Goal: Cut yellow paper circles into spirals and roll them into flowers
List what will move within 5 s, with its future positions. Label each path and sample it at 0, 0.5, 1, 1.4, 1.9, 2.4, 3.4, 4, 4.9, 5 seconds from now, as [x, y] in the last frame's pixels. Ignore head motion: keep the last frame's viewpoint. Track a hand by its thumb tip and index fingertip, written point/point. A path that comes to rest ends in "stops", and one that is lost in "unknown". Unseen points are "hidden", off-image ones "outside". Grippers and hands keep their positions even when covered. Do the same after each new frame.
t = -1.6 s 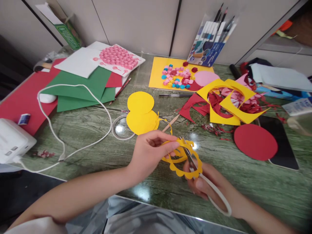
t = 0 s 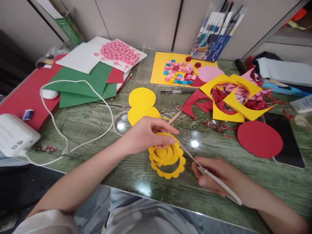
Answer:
yellow scalloped paper spiral: [166, 155] [169, 153] [162, 159] [159, 163] [157, 167] [178, 153] [183, 155] [181, 157] [171, 151] [170, 151]
white-handled scissors: [209, 174] [208, 174] [209, 181] [209, 186] [208, 188] [214, 177] [206, 178] [207, 176] [209, 171] [209, 172]
left hand: [177, 142]/[178, 136] [178, 138]/[177, 135] [176, 146]/[176, 144] [175, 155]/[174, 152] [173, 159]/[175, 158] [182, 138]/[178, 135] [183, 140]/[177, 139] [183, 139]/[180, 137] [178, 134]/[176, 130] [179, 136]/[177, 132]
right hand: [192, 179]/[204, 184] [193, 177]/[199, 181] [193, 189]/[204, 191] [191, 193]/[205, 194] [194, 198]/[207, 198] [209, 178]/[193, 182] [191, 175]/[190, 179] [196, 176]/[196, 183] [195, 173]/[202, 180] [194, 175]/[202, 181]

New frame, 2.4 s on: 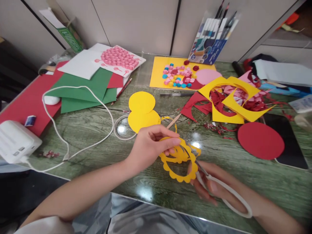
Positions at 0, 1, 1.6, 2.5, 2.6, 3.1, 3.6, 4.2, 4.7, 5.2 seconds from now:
yellow scalloped paper spiral: [178, 157] [184, 159] [181, 161] [172, 155] [171, 155] [166, 161] [159, 167] [156, 175] [160, 166] [181, 156]
white-handled scissors: [214, 181] [207, 181] [208, 180] [210, 174] [210, 176] [211, 182] [211, 189] [210, 193] [212, 188] [215, 177]
left hand: [182, 141]/[178, 139] [183, 144]/[177, 143] [183, 143]/[179, 140] [177, 138]/[176, 133] [178, 139]/[177, 136] [177, 148]/[177, 144] [174, 156]/[175, 154] [172, 165]/[173, 165] [175, 156]/[175, 154] [182, 141]/[177, 139]
right hand: [209, 182]/[194, 186] [192, 179]/[191, 183] [196, 180]/[197, 187] [196, 177]/[204, 183] [195, 179]/[204, 185] [195, 186]/[208, 191] [193, 195]/[206, 197] [197, 205]/[209, 204] [196, 197]/[206, 199] [208, 179]/[194, 182]

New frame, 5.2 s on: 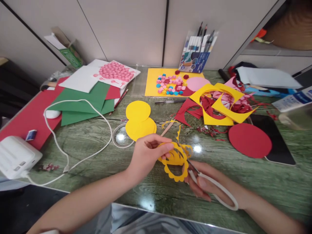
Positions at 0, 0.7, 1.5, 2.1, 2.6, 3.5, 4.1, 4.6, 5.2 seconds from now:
yellow scalloped paper spiral: [175, 160] [223, 136] hidden hidden hidden hidden hidden hidden hidden
white-handled scissors: [206, 177] [297, 178] hidden hidden hidden hidden hidden hidden hidden
left hand: [174, 146]/[171, 144] [250, 95]/[231, 92] unknown

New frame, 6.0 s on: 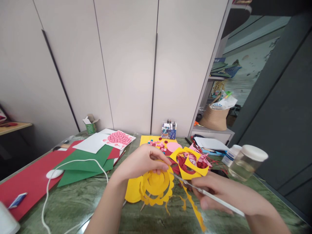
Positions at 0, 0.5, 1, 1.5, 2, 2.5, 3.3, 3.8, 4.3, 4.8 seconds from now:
yellow scalloped paper spiral: [157, 183] [167, 168] [169, 166] [163, 170] [165, 161] [167, 158] [173, 161] [169, 159] [171, 159] [176, 163]
white-handled scissors: [205, 192] [204, 180] [206, 179] [207, 185] [204, 176] [207, 177] [205, 175] [209, 175] [208, 175] [206, 174]
left hand: [169, 168]/[171, 168] [171, 152]/[171, 150] [173, 150]/[172, 148] [171, 155]/[173, 155] [167, 144]/[166, 143] [165, 141]/[164, 140] [171, 143]/[170, 142] [168, 142]/[167, 139] [169, 141]/[167, 140] [174, 145]/[172, 143]
right hand: [198, 205]/[208, 204] [198, 184]/[193, 191] [196, 182]/[191, 185] [199, 196]/[194, 189] [197, 178]/[187, 185] [203, 179]/[192, 186] [202, 176]/[189, 185] [206, 178]/[192, 185] [204, 176]/[193, 183] [202, 175]/[193, 185]

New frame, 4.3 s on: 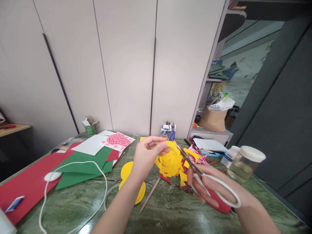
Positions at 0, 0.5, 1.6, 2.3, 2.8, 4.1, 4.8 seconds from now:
yellow scalloped paper spiral: [169, 161] [174, 164] [173, 166] [173, 166] [171, 166] [171, 163] [163, 168]
white-handled scissors: [206, 175] [203, 175] [198, 176] [198, 176] [198, 176] [202, 178] [200, 181]
left hand: [167, 142]/[166, 141] [172, 146]/[170, 144] [174, 146]/[172, 146] [174, 147]/[172, 146] [173, 148]/[171, 145] [170, 146]/[169, 144] [168, 150]/[168, 150]
right hand: [201, 177]/[191, 184] [199, 176]/[191, 186] [190, 175]/[182, 179] [190, 176]/[182, 181] [188, 177]/[183, 185] [189, 177]/[190, 185] [190, 186]/[196, 191]

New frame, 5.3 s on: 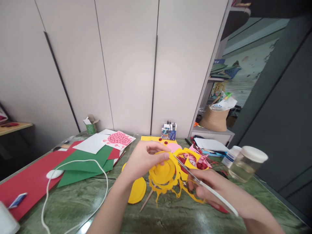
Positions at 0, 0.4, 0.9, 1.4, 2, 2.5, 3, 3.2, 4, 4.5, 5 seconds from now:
yellow scalloped paper spiral: [163, 172] [160, 178] [157, 181] [156, 181] [158, 175] [172, 164] [177, 164] [176, 164] [172, 163] [166, 167] [160, 172]
white-handled scissors: [203, 184] [202, 189] [203, 192] [202, 194] [201, 189] [203, 180] [197, 178] [196, 177] [195, 176] [199, 179] [198, 182]
left hand: [171, 155]/[172, 154] [169, 161]/[172, 161] [168, 167]/[172, 167] [166, 169]/[172, 170] [168, 163]/[172, 164] [175, 148]/[175, 146] [176, 147]/[174, 145] [175, 148]/[173, 145] [173, 147]/[173, 145] [173, 151]/[169, 148] [170, 159]/[170, 157]
right hand: [191, 189]/[195, 195] [194, 200]/[199, 203] [194, 205]/[199, 205] [193, 209]/[200, 206] [192, 203]/[194, 200] [198, 182]/[188, 188] [189, 177]/[181, 182] [188, 176]/[182, 183] [187, 177]/[184, 184] [188, 181]/[191, 189] [191, 190]/[197, 193]

